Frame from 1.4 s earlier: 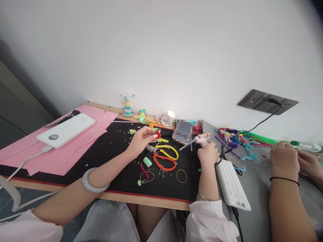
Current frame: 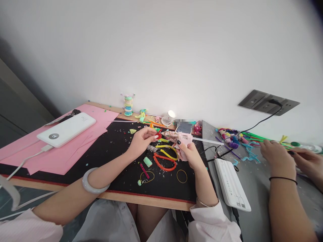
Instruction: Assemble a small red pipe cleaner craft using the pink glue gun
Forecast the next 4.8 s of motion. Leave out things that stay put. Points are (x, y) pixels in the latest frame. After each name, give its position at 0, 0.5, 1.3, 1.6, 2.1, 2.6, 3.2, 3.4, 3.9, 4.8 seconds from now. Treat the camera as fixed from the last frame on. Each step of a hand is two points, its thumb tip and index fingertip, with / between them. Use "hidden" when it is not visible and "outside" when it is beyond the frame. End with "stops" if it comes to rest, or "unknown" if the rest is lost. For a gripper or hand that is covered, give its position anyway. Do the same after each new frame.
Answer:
small red pipe cleaner craft: (159, 136) (159, 137) (158, 135) (157, 134) (156, 133) (157, 133) (163, 144) (164, 143) (162, 140) (160, 137)
pink glue gun: (182, 139) (181, 139) (182, 139) (182, 139) (204, 133) (201, 139) (201, 143) stops
left hand: (158, 137)/(156, 133) (158, 137)/(156, 134) (157, 135)/(155, 133) (156, 134)/(154, 131) (156, 132)/(154, 128) (156, 133)/(154, 129) (163, 144)/(163, 140) (163, 144)/(163, 140) (161, 141)/(161, 137) (159, 136)/(158, 133)
right hand: (178, 142)/(175, 146) (178, 142)/(175, 147) (178, 142)/(175, 146) (178, 142)/(176, 147) (201, 140)/(205, 136) (205, 150)/(209, 141) (178, 143)/(171, 135) (173, 145)/(165, 136) (171, 146)/(165, 136) (169, 145)/(163, 135)

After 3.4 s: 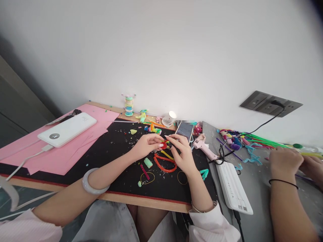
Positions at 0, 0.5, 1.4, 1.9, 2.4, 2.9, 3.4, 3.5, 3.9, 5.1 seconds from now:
small red pipe cleaner craft: (165, 145) (163, 141) (161, 137) (160, 137) (160, 136) (159, 136) (160, 136) (160, 136) (160, 136) (162, 139)
left hand: (164, 145)/(164, 141) (162, 142)/(162, 138) (160, 137)/(159, 134) (159, 137)/(157, 134) (159, 136)/(157, 133) (159, 136)/(156, 134) (159, 137)/(156, 135) (159, 137)/(156, 135) (158, 138)/(158, 133) (161, 140)/(159, 138)
right hand: (174, 146)/(167, 137) (172, 147)/(166, 137) (170, 147)/(164, 136) (169, 147)/(162, 137) (166, 148)/(160, 138) (165, 148)/(159, 139) (165, 148)/(160, 137) (165, 148)/(160, 137) (165, 148)/(161, 137) (166, 146)/(163, 141)

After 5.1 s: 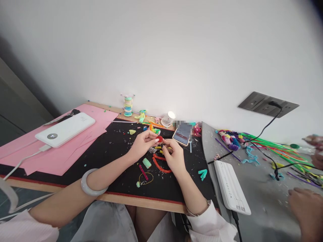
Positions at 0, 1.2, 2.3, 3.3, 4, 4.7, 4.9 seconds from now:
right hand: (165, 146)/(161, 142) (166, 145)/(163, 146) stops

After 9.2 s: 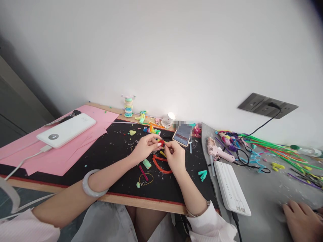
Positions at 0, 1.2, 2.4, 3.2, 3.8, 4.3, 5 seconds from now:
left hand: (162, 144)/(162, 140) (162, 144)/(162, 141) (161, 141)/(159, 134) (159, 138)/(153, 140) (158, 136)/(159, 135) (159, 140)/(162, 134) (162, 144)/(163, 142)
right hand: (167, 146)/(164, 147) (166, 146)/(164, 147) (167, 144)/(165, 140) (169, 143)/(170, 145) (165, 148)/(166, 147) (165, 149)/(165, 148) (166, 145)/(166, 144)

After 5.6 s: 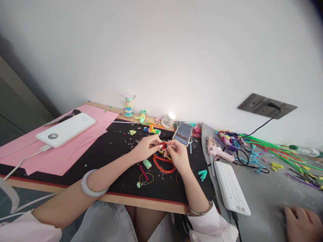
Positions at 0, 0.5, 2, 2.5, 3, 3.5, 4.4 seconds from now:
small red pipe cleaner craft: (164, 145) (162, 147) (163, 148) (163, 148) (163, 148) (163, 148) (171, 141)
left hand: (163, 146)/(161, 147) (162, 148)/(160, 148) (161, 149)/(159, 149) (161, 149)/(159, 149) (161, 149)/(159, 149) (161, 149)/(159, 149) (153, 161)/(150, 156)
right hand: (167, 148)/(165, 145) (166, 150)/(164, 146) (165, 152)/(165, 148) (164, 153)/(165, 148) (166, 151)/(164, 148) (167, 151)/(165, 148) (175, 146)/(172, 141)

